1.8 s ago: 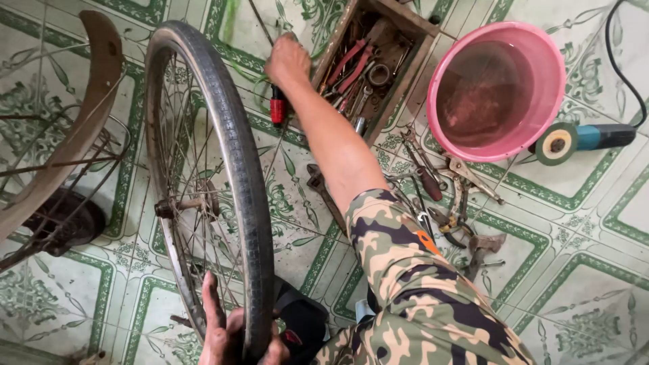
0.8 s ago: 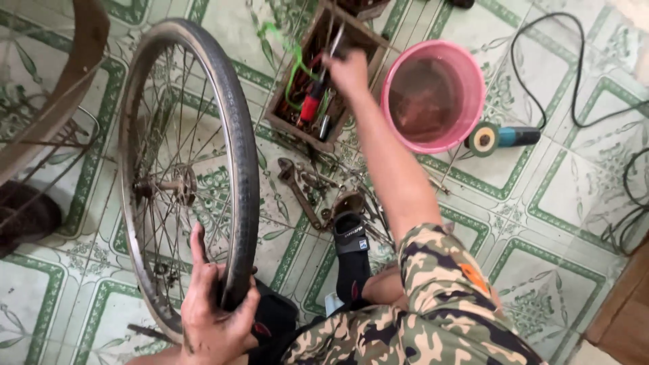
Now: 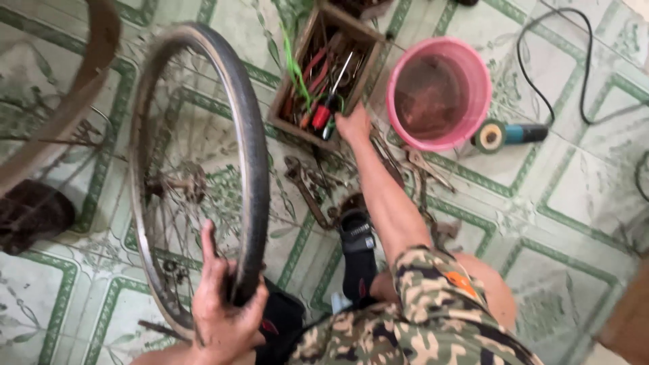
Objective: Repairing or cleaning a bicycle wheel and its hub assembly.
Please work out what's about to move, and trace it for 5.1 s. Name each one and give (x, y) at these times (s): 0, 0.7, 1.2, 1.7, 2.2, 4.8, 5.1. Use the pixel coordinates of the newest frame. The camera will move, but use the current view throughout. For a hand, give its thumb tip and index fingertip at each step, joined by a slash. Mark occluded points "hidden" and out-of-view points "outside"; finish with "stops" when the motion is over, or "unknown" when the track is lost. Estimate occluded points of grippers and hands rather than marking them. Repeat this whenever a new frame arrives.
bicycle wheel: (197, 182) (211, 161) (220, 163) (198, 161) (176, 237) hidden hidden
wooden toolbox: (327, 77) (240, 42) (250, 40) hidden hidden hidden hidden
left hand: (258, 286)/(245, 267) (270, 257)/(256, 235) (276, 264)/(261, 261) (249, 257)/(229, 237) (256, 235)/(229, 196) (282, 232)/(272, 220) (315, 226)/(309, 208)
right hand: (337, 113)/(356, 98) (290, 80)/(308, 81) (246, 20)/(251, 30) (298, 82)/(302, 74) (421, 138)/(427, 119) (438, 281)/(442, 272) (436, 289)/(438, 280)

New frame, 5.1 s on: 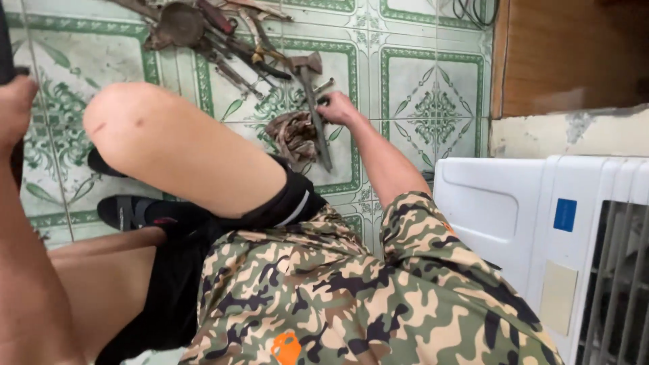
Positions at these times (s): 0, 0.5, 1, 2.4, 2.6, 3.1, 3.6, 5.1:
bicycle wheel: hidden outside outside outside outside outside outside (0, 80)
left hand: (96, 34)/(74, 14) (60, 55)/(22, 35) (54, 61)/outside (71, 79)/(16, 11) (66, 84)/(10, 15) (73, 82)/(13, 18) (127, 94)/(111, 48) (62, 162)/(41, 179)
right hand: (318, 110)/(319, 105) (328, 120)/(327, 119) (326, 123)/(325, 120) (335, 141)/(338, 138) (331, 143)/(335, 144) (344, 83)/(344, 86) outside (155, 89)/(178, 81)

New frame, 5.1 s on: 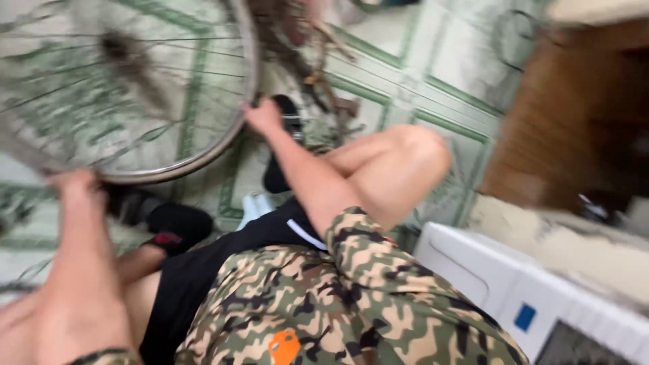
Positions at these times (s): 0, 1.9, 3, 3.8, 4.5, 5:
bicycle wheel: (124, 56) (158, 46) (172, 10) stops
screwdriver with worn dark red handle: hidden hidden (321, 7) (321, 7) outside outside
left hand: (140, 139)/(112, 147) (171, 131)/(138, 117) (208, 135)/(196, 115) (215, 133)/(203, 113) (221, 127)/(210, 107) (221, 127)/(211, 107)

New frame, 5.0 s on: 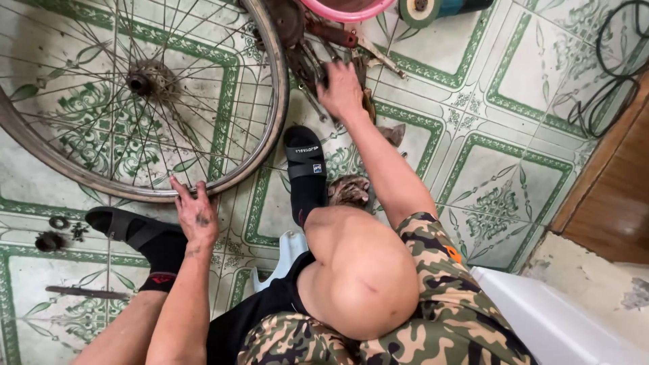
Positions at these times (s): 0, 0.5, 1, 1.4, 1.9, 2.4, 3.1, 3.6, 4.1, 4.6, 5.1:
round rusty metal tin: (287, 20) (287, 20) (287, 20) (303, 40) (322, 42) (313, 47) stops
left hand: (214, 201)/(200, 182) (214, 200)/(200, 182) (212, 203)/(200, 182) (211, 202)/(200, 181) (212, 200)/(199, 182) (215, 201)/(199, 182) (212, 200)/(194, 181) (222, 196)/(200, 174) (222, 195)/(192, 173) (224, 196)/(192, 174) (227, 200)/(196, 177)
right hand: (321, 82)/(327, 65) (321, 74)/(329, 60) (302, 40)/(310, 39) (320, 46)/(334, 49) (342, 47)/(348, 44) (357, 120)/(360, 123) (349, 141)/(358, 139) (348, 135)/(354, 129) (345, 140)/(349, 131) (336, 120)/(338, 106) (349, 145)/(349, 135)

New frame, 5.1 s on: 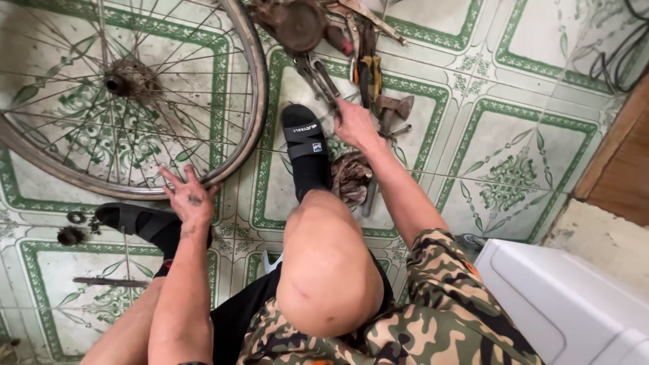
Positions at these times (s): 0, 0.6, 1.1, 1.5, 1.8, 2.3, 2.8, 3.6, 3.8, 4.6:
bicycle wheel: (127, 79) (126, 77) (113, 69) (109, 80) (122, 71) (147, 111) (169, 124) (169, 133) (172, 136) (185, 143)
thin metal tire lever: hidden hidden hidden (413, 73) outside (350, 140) (255, 183) (258, 192) stops
left hand: (219, 186)/(185, 165) (216, 185)/(185, 166) (215, 179)/(185, 170) (217, 177)/(184, 176) (195, 158)/(166, 173) (207, 172)/(208, 173) (226, 163)/(225, 157) (226, 159)/(225, 148) stops
right hand: (336, 118)/(335, 107) (340, 109)/(344, 102) (337, 102)/(346, 95) (411, 67)/(411, 66) outside unknown

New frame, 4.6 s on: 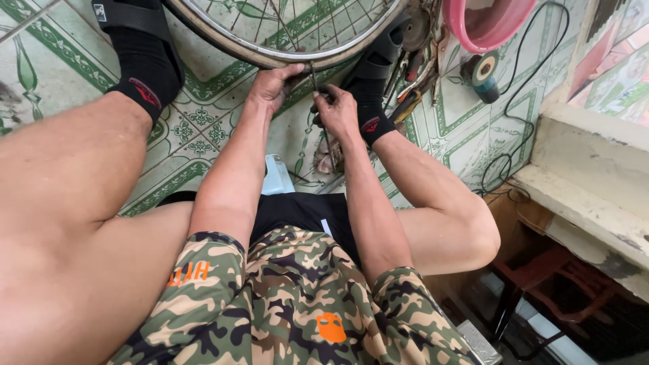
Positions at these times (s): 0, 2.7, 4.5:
bicycle wheel: (284, 12) outside outside
left hand: (302, 68)/(303, 51) (281, 51)/(284, 49) (255, 61)/(262, 63)
right hand: (315, 94)/(316, 90) outside (458, 124)/(465, 119)

